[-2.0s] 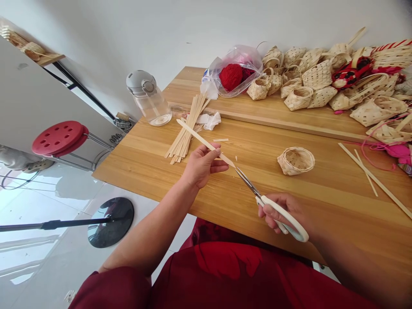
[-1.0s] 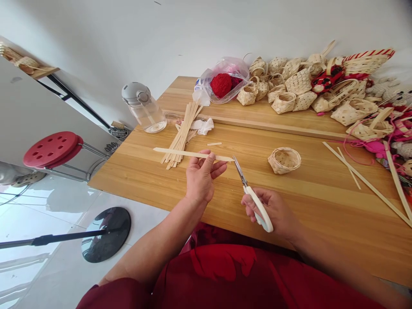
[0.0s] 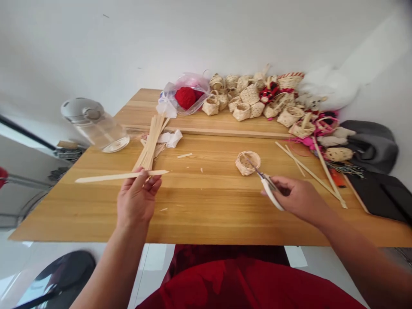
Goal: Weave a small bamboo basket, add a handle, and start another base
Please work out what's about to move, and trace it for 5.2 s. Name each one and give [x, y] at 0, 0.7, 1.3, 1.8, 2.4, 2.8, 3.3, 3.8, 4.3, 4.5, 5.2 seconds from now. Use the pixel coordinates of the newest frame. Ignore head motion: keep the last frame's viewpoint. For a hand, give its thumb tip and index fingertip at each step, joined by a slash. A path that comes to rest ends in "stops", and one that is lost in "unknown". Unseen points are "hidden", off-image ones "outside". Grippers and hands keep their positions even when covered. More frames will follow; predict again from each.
long pointed bamboo strip: [122, 176] [97, 186] [82, 190] [85, 191] [89, 187] [93, 185] [92, 186] [98, 182] [92, 186] [94, 185] [99, 182]
white-handled scissors: [265, 182] [285, 161] [297, 148] stops
crumpled white tissue: [173, 138] [173, 138] [173, 138] [173, 138] [189, 132] [225, 212] [174, 146] [212, 212] [164, 173] [159, 245] [191, 142]
left hand: [150, 169]/[143, 170] [132, 180]/[122, 177] [119, 177]/[112, 180] [120, 183]/[115, 183] [124, 184]/[123, 183] [127, 183]/[125, 183] [127, 183]/[125, 183] [133, 182]/[131, 182] [126, 182]/[124, 182] [129, 182]/[127, 182] [131, 181]/[131, 182]

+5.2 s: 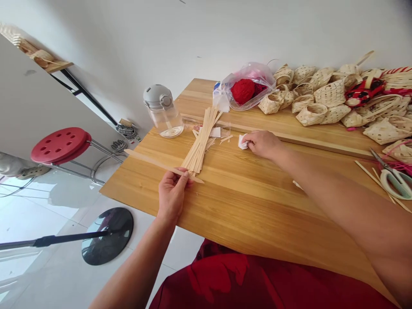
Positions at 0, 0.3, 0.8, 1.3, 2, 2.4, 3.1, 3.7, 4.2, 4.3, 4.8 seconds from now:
long pointed bamboo strip: [164, 166] [164, 166] [161, 166] [305, 189] outside outside outside outside outside outside outside
crumpled white tissue: [243, 142] [221, 138] [224, 136] stops
small round woven bamboo basket: [297, 185] [297, 185] [297, 185] [297, 185] [310, 178] [312, 186] [318, 184] [319, 184] [321, 182] [320, 183] [324, 181]
left hand: [189, 171]/[186, 170] [188, 171]/[185, 171] [189, 172]/[182, 169] [305, 220]/[303, 187] [312, 174]/[314, 166] [319, 180]/[312, 170] [333, 208]/[328, 167] [316, 199]/[332, 160] [325, 199]/[330, 159] [324, 198]/[327, 159] [328, 194]/[323, 161]
right hand: [248, 143]/[241, 145] [226, 137]/[220, 139] [255, 183]/[255, 188] [317, 218]/[307, 212] outside [378, 156]/[378, 160] [370, 153]/[357, 160] [390, 153]/[371, 159] [384, 158]/[360, 162] [386, 159]/[359, 162] [368, 163]/[350, 163]

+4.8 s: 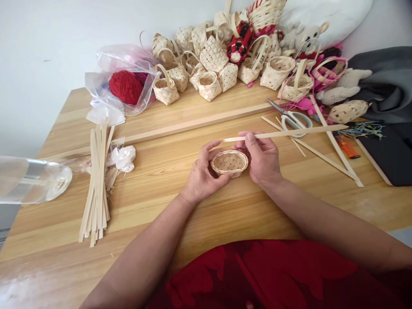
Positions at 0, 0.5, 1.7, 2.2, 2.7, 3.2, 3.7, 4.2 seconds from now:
long pointed bamboo strip: [283, 133] [287, 130] [266, 150] [273, 143] [274, 140] [266, 142] [269, 139] [285, 125]
left hand: [236, 176]/[221, 143] [240, 191]/[225, 140] [236, 178]/[222, 138] [234, 181]/[227, 145] [239, 187]/[230, 150] [239, 184]/[230, 151] [245, 186]/[231, 149] [241, 192]/[227, 142]
right hand: [247, 132]/[240, 135] [254, 128]/[246, 130] [238, 146]/[228, 147] [247, 139]/[236, 140] [249, 139]/[235, 141] [245, 142]/[229, 145] [249, 137]/[234, 139] [265, 122]/[250, 129]

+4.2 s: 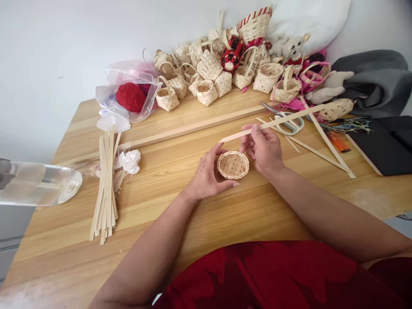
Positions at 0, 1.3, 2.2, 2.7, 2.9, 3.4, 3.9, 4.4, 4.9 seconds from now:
long pointed bamboo strip: [274, 123] [303, 117] [299, 101] [293, 96] [300, 90] [276, 112] [281, 111] [271, 117] [277, 121]
left hand: [239, 186]/[224, 142] [238, 178]/[222, 147] [240, 180]/[227, 154] [239, 180]/[229, 154] [238, 180]/[229, 155] [230, 169]/[228, 155] [224, 156]/[220, 161] stops
right hand: [255, 121]/[244, 129] [256, 122]/[251, 123] [256, 123]/[251, 123] [248, 131]/[243, 132] [250, 127]/[245, 132] [247, 131]/[244, 134] [232, 149]/[232, 146] [233, 146]/[235, 150] [235, 147]/[230, 148]

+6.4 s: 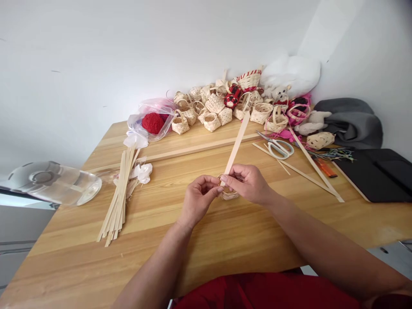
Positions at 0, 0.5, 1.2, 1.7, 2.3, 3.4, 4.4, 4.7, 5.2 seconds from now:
long pointed bamboo strip: [235, 149] [235, 150] [236, 150] [235, 150] [242, 156] [239, 156] [236, 152] [236, 152] [256, 144]
left hand: [227, 188]/[220, 185] [226, 189]/[221, 193] [225, 189]/[220, 192] [225, 189]/[221, 194] [223, 190]/[220, 195] [221, 186]/[217, 195] [225, 191]/[225, 194] [228, 193]/[224, 195] [234, 204]/[219, 168]
right hand: [220, 180]/[225, 184] [219, 183]/[225, 186] [219, 182]/[225, 183] [219, 181]/[225, 186] [230, 163]/[233, 169] [231, 163]/[230, 168] [224, 174]/[227, 176] [222, 178]/[226, 182] [235, 155]/[236, 159]

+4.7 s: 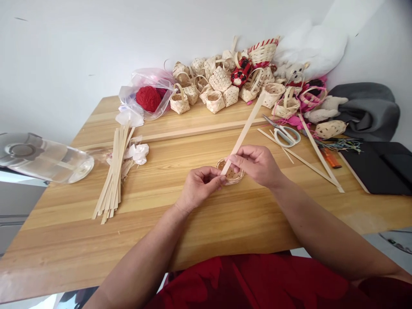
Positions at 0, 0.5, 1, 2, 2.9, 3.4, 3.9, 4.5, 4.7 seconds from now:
long pointed bamboo strip: [244, 134] [270, 124] [258, 149] [286, 123] [282, 116] [273, 124] [264, 124] [250, 123] [251, 122]
small round woven bamboo basket: [230, 172] [230, 172] [228, 178] [229, 177] [229, 177] [229, 178] stops
left hand: [230, 177]/[226, 179] [236, 189]/[222, 152] [241, 201]/[225, 153] [231, 191]/[228, 164] [233, 191]/[227, 167] [232, 192]/[227, 169] stops
right hand: [226, 161]/[229, 166] [244, 136]/[242, 142] [243, 142]/[241, 150] [255, 138]/[248, 142] [243, 147]/[237, 153] [241, 149]/[236, 156] [232, 154]/[231, 160] stops

